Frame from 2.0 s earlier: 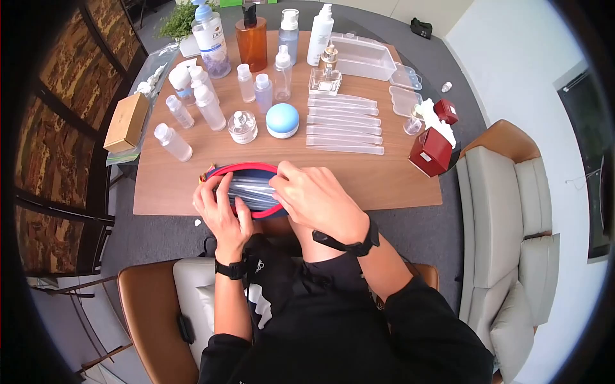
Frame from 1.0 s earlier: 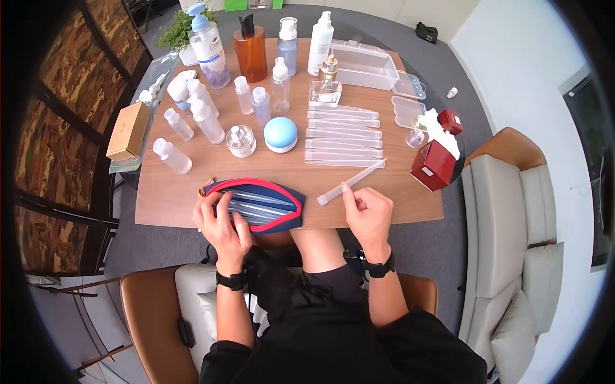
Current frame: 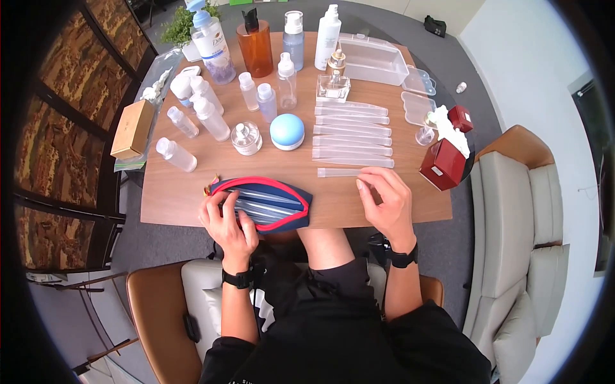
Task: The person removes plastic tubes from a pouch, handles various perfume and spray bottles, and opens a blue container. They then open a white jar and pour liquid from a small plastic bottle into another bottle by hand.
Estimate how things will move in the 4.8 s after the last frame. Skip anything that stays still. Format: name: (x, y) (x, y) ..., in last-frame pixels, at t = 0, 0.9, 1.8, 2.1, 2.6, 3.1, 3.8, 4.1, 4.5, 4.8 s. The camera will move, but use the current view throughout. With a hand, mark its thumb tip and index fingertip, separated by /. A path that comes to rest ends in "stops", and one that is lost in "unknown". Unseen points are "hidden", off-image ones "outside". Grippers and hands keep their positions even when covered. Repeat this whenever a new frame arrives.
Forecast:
clear plastic tube: hidden hidden hidden hidden (252, 200) (253, 198) (352, 195) (347, 185) (347, 186) (357, 196)
right hand: (362, 184)/(363, 180) (340, 198)/(338, 184) (337, 203)/(336, 185) (331, 209)/(325, 198) (289, 208)/(286, 204) (283, 201)/(286, 199) (379, 202)/(381, 196) (372, 198)/(373, 187) (339, 213)/(336, 193) (331, 214)/(340, 196)

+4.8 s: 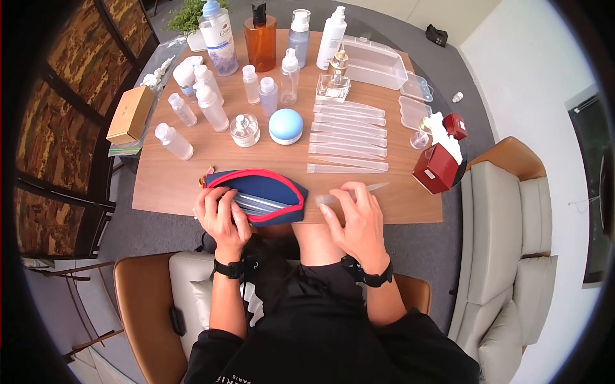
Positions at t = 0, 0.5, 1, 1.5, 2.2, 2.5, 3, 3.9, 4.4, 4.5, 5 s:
clear plastic tube: (352, 193) (366, 198) (346, 177) (349, 173) stops
clear plastic tube: hidden hidden hidden hidden hidden hidden hidden (243, 200) (255, 194) (255, 193) (253, 201)
left hand: (235, 204)/(234, 191) (235, 205)/(233, 191) (234, 205)/(233, 192) (234, 204)/(233, 192) (234, 205)/(232, 192) (235, 204)/(233, 191) (235, 205)/(233, 191) (235, 224)/(227, 210) (233, 222)/(227, 207) (233, 221)/(227, 207) (228, 216)/(220, 200)
right hand: (325, 209)/(335, 192) (361, 234)/(359, 224) (364, 205)/(357, 192) (345, 214)/(355, 185) (334, 213)/(345, 182) (337, 213)/(345, 183) (336, 213)/(343, 184) (264, 213)/(266, 200) (272, 207)/(275, 196) (273, 207)/(275, 197) (276, 211)/(274, 202)

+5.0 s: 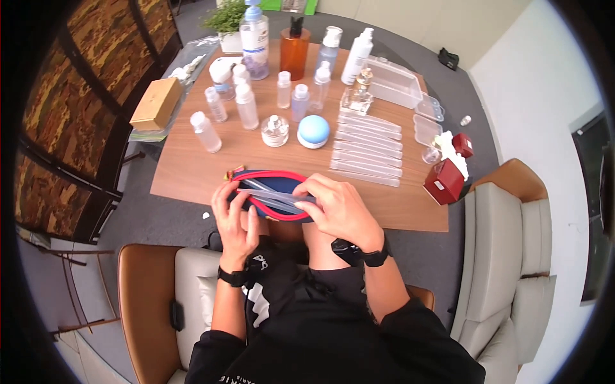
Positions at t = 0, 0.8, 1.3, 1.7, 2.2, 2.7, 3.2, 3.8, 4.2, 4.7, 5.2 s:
navy pouch with red zipper: (273, 195) (273, 194) (273, 194) (273, 194) (273, 194) (273, 194) (273, 194) (283, 193) stops
clear plastic tube: (279, 196) (380, 210) (364, 190) (364, 183) stops
clear plastic tube: hidden hidden hidden hidden hidden hidden hidden (270, 193) (269, 194) (396, 171) (406, 199)
left hand: (253, 208)/(247, 192) (327, 228)/(335, 210) (340, 195)/(343, 185) (368, 235)/(374, 203) (364, 226)/(369, 193) (364, 225)/(369, 192) (343, 242)/(361, 230) (243, 190)/(242, 179) (244, 197)/(244, 173) stops
right hand: (303, 206)/(302, 196) (373, 210)/(370, 203) (389, 216)/(390, 211) (380, 209)/(383, 194) (377, 209)/(380, 190) (375, 210)/(377, 191) (378, 209)/(378, 192) (314, 198)/(304, 187) (283, 207)/(287, 197) (374, 181)/(378, 169) (386, 203)/(389, 192)

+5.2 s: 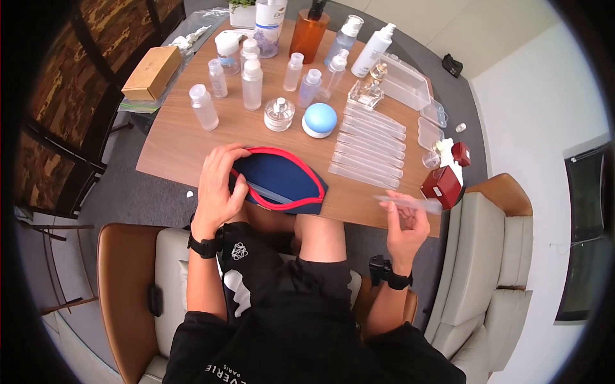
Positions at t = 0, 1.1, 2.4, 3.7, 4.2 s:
clear plastic tube: (408, 203) (368, 187) stops
clear plastic tube: (266, 192) (266, 192) (266, 192) (266, 189) (289, 172)
right hand: (387, 204)/(392, 193) (361, 208)/(360, 199) (376, 213)/(390, 190) (279, 200)/(283, 194) (298, 188)/(299, 181)

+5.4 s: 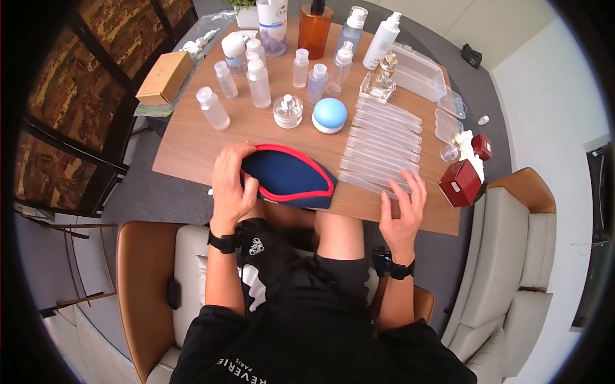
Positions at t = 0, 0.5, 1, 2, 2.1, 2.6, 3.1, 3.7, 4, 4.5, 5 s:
navy pouch with red zipper: (286, 176) (276, 171) (271, 173) (275, 218) (272, 222) (268, 224) (239, 239) (212, 230) (229, 239) (171, 190) (185, 86)
left hand: (247, 177)/(252, 150) (217, 169)/(223, 151) (224, 176)/(230, 159) (236, 286)/(243, 277) (238, 286)/(242, 277) (262, 280)/(232, 234) (219, 275)/(210, 245) (142, 251)/(160, 251) (207, 261)/(204, 238) (146, 224)/(146, 203) (152, 106)/(155, 106)
right hand: (387, 196)/(389, 181) (394, 198)/(400, 180) (269, 199)/(268, 156) (237, 297)/(221, 269) (235, 297)/(223, 277) (270, 279)/(254, 249) (281, 237)/(273, 217) (282, 213)/(273, 209) (278, 211)/(275, 207) (291, 209)/(290, 195) (297, 203)/(298, 203)

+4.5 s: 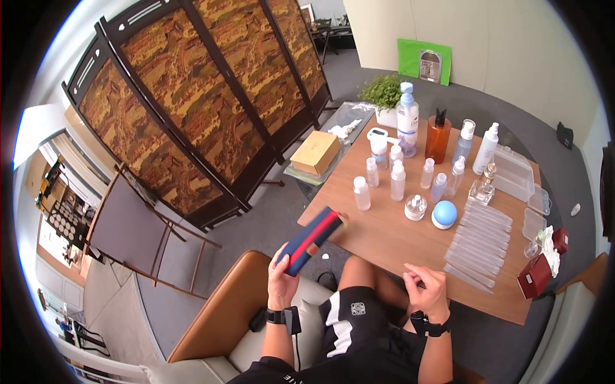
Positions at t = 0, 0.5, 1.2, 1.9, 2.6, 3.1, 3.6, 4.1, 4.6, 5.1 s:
navy pouch with red zipper: (309, 241) (334, 165) (331, 162) stops
left hand: (285, 257)/(288, 243) (311, 174)/(310, 173) (403, 244)/(410, 242) (402, 244)/(406, 241) (402, 243)/(406, 243) (403, 243)/(406, 244) (401, 243)/(404, 244) (402, 248)/(401, 247) (403, 247)/(403, 245) (400, 247)/(398, 245)
right hand: (404, 278)/(406, 267) (408, 274)/(409, 275) (457, 284)/(458, 284) (456, 279)/(458, 284) (465, 281)/(463, 295) (464, 279)/(463, 289) (459, 281)/(459, 293) (455, 284)/(456, 296) (459, 282)/(457, 291) (437, 228)/(448, 200)

